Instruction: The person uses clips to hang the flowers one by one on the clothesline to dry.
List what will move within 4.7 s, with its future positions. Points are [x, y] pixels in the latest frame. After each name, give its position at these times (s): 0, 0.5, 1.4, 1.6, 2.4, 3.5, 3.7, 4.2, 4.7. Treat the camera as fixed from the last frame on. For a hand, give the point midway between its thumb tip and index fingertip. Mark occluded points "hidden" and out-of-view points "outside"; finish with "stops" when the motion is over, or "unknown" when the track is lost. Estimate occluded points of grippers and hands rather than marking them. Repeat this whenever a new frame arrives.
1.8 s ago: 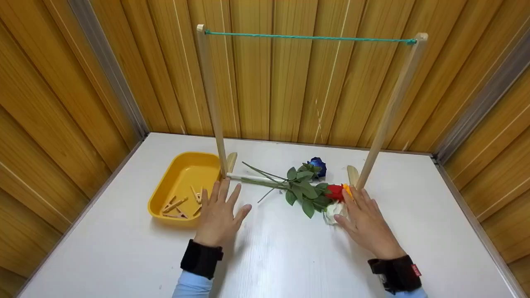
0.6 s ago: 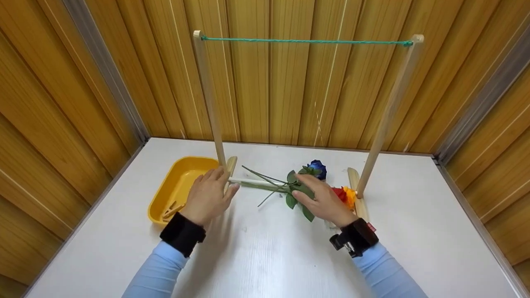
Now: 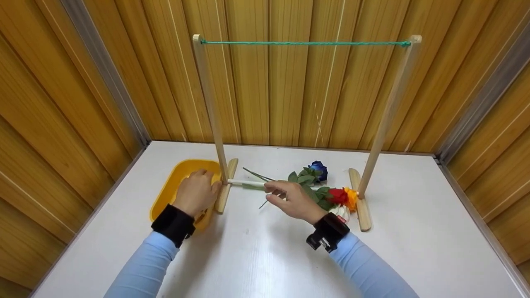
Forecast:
wooden clothespin: hidden hidden hidden hidden hidden [249, 190] [254, 189] [265, 195] [276, 205]
left hand: [221, 182] [209, 190] [210, 202] [210, 202] [210, 200] [257, 192] [266, 191] [273, 200] [285, 209]
right hand: [269, 195] [254, 195] [238, 203] [233, 206] [236, 206] [254, 186] [260, 184] [270, 199] [280, 208]

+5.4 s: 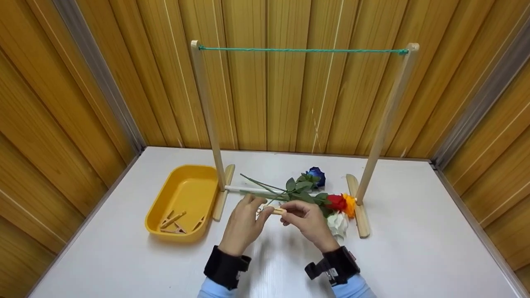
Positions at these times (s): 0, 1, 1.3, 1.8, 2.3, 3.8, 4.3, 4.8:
blue artificial rose: [306, 179] [306, 179] [306, 179] [306, 179] [304, 178] [308, 168] [319, 163] [329, 189]
wooden clothespin: [276, 211] [275, 210] [271, 207] stops
right hand: [285, 214] [290, 213] [302, 206] [314, 199] [309, 191] [308, 176] [317, 169] [328, 189]

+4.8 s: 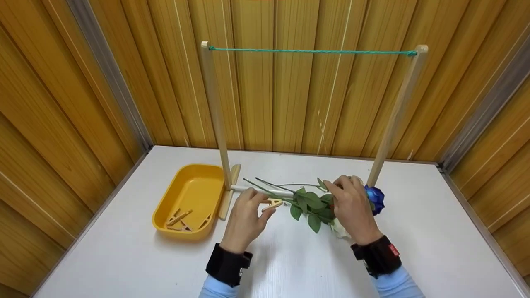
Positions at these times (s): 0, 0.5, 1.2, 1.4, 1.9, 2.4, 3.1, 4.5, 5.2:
blue artificial rose: [335, 190] [341, 215] [324, 228] [321, 234] [323, 231] [316, 237] [324, 239] stops
right hand: [334, 190] [332, 213] [325, 236] [325, 242] [328, 238] [319, 241] [303, 243] [298, 249] [302, 248]

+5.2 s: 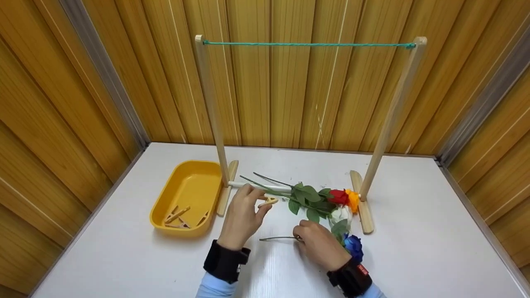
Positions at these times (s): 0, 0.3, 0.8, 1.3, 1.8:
blue artificial rose: [321, 238] [320, 233] [318, 230] [307, 222] [304, 212]
wooden clothespin: [268, 200] [267, 194] [258, 186] [260, 189] [267, 176]
left hand: [272, 204] [271, 198] [264, 187] [264, 189] [272, 173]
right hand: [300, 243] [301, 233] [307, 217] [306, 204] [304, 192]

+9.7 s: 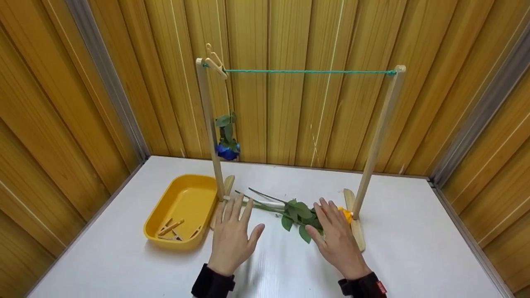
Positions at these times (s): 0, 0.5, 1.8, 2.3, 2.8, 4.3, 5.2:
wooden clothespin: [170, 227] [170, 227] hidden hidden [193, 226] [251, 214] [269, 219]
left hand: [260, 214] [238, 210] [190, 224] [190, 226] [192, 222] [258, 209] [273, 216]
right hand: [315, 218] [292, 224] [248, 217] [238, 226] [241, 227] [275, 221] [274, 226]

